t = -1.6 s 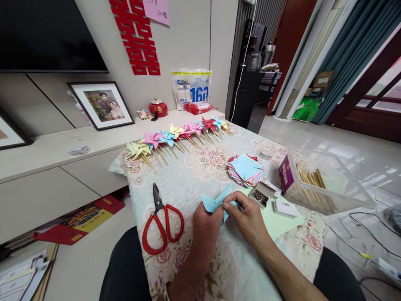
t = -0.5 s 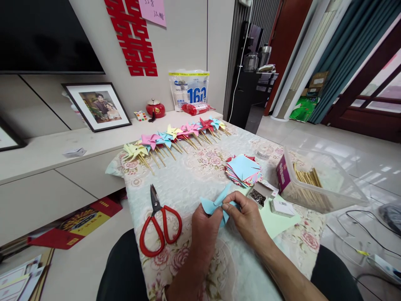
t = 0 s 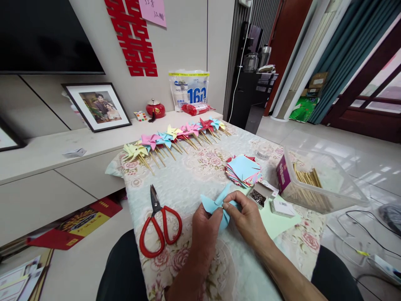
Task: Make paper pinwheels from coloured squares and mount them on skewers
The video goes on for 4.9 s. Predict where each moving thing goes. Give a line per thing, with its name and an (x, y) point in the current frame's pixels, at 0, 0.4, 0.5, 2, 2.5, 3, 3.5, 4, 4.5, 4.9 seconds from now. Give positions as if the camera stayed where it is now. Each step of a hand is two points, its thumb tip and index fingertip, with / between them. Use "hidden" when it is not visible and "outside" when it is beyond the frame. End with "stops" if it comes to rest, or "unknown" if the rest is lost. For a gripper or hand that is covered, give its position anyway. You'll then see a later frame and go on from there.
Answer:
light blue paper pinwheel: (218, 204) (219, 204) (218, 203) (214, 201) (214, 202) (213, 201) (213, 199) (224, 218) (218, 204) (221, 206)
bamboo skewer: hidden hidden hidden hidden hidden (305, 158) (279, 168) (221, 213) (206, 210) (203, 203)
left hand: (224, 207)/(222, 204) (224, 207)/(222, 202) (224, 206)/(222, 202) (219, 201)/(216, 200) (219, 202)/(216, 201) (219, 201)/(219, 204) (217, 201)/(216, 203) (229, 219)/(225, 217) (222, 205)/(219, 204) (224, 210)/(223, 207)
right hand: (225, 203)/(225, 206) (223, 202)/(226, 184) (224, 201)/(226, 183) (295, 169)/(297, 169) unknown

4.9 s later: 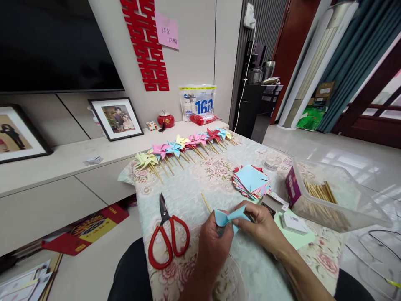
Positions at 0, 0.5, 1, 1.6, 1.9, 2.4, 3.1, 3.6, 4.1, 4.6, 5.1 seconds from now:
light blue paper pinwheel: (230, 218) (235, 241) (240, 282) (254, 280) outside outside outside outside outside outside outside
bamboo skewer: (211, 214) (201, 216) (217, 227) (189, 237) (212, 237) (227, 251) (251, 261) (268, 282) (262, 278) (258, 274) (256, 269)
left hand: (233, 222)/(232, 219) (204, 214)/(220, 218) (185, 224)/(198, 226) (200, 235)/(199, 226) (220, 237)/(216, 227) (236, 253)/(234, 250) (256, 268)/(248, 259) (281, 291)/(267, 280) unknown
right hand: (232, 220)/(234, 220) (240, 243)/(226, 225) (247, 299)/(239, 280) (253, 290)/(259, 279) outside (285, 292)/outside (277, 268)/(278, 290) (283, 278)/(281, 291) (297, 296)/outside (293, 299)/outside (276, 283)/(276, 300)

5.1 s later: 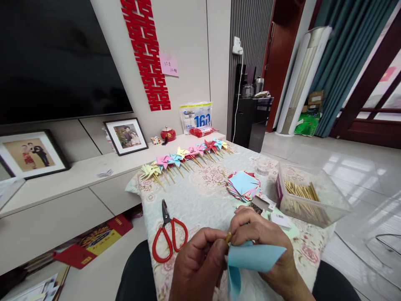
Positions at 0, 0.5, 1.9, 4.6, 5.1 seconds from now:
light blue paper pinwheel: (248, 259) (245, 258) (244, 258) (238, 238) (216, 235)
left hand: (226, 237)/(229, 245) (224, 243)/(227, 247) (226, 244)/(227, 250) (220, 258)/(228, 241) (222, 240)/(219, 242)
right hand: (235, 241)/(234, 251) (234, 240)/(233, 252) (231, 242)/(233, 255) (229, 233)/(228, 237) (218, 235)/(221, 238)

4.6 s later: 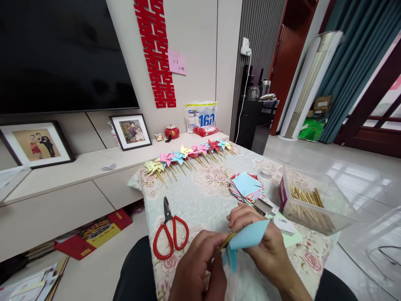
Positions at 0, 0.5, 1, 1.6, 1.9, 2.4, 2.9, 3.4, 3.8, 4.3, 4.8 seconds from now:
light blue paper pinwheel: (243, 239) (219, 234) (220, 233) (216, 188) (216, 185) (221, 187) (222, 188) (220, 190) (210, 187) (212, 187) (207, 187)
bamboo skewer: (226, 242) hidden hidden (219, 219) (217, 213) (220, 207) (218, 209) (215, 212) (213, 214) (214, 214) (213, 210)
left hand: (224, 259)/(233, 242) (226, 240)/(222, 242) (226, 232)/(221, 236) (220, 186)/(216, 190) (220, 186)/(217, 190) (224, 188)/(225, 191) (227, 190)/(224, 198) unknown
right hand: (235, 234)/(233, 238) (222, 235)/(225, 238) (223, 231)/(225, 233) (231, 175)/(227, 169) (232, 180)/(229, 172) (230, 184)/(227, 175) (230, 185)/(223, 179) (228, 187)/(221, 185) (226, 184)/(226, 189) (218, 188)/(218, 192) (215, 195)/(216, 188)

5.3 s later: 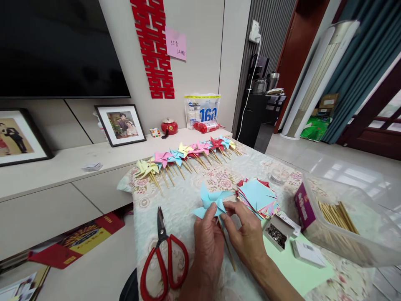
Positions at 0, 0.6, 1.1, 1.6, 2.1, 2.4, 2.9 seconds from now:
light blue paper pinwheel: (213, 203) (209, 202) (216, 190) (218, 191) (217, 188) (218, 191) (214, 193)
bamboo skewer: (225, 239) (222, 236) (223, 226) (225, 227) (227, 214) (235, 211) (233, 210)
left hand: (220, 202)/(218, 201) (215, 200)/(211, 197) (211, 198)/(200, 190) (219, 202)/(214, 200) (209, 200)/(204, 192) (205, 195)/(205, 191) (209, 196)/(207, 190)
right hand: (226, 213)/(222, 207) (222, 216)/(222, 217) (221, 232)/(226, 236) (224, 233)/(228, 238) (232, 223)/(234, 229) (239, 213)/(239, 223) (239, 214)/(236, 221)

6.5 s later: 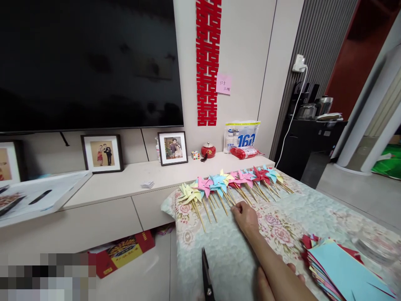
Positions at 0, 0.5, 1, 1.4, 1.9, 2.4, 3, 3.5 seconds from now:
right hand: (235, 207)/(235, 210) (240, 203)/(238, 209) (321, 256)/(311, 254) (372, 290)/(354, 275) (356, 300)/(349, 272) outside/(351, 278) outside/(349, 276) outside/(352, 275)

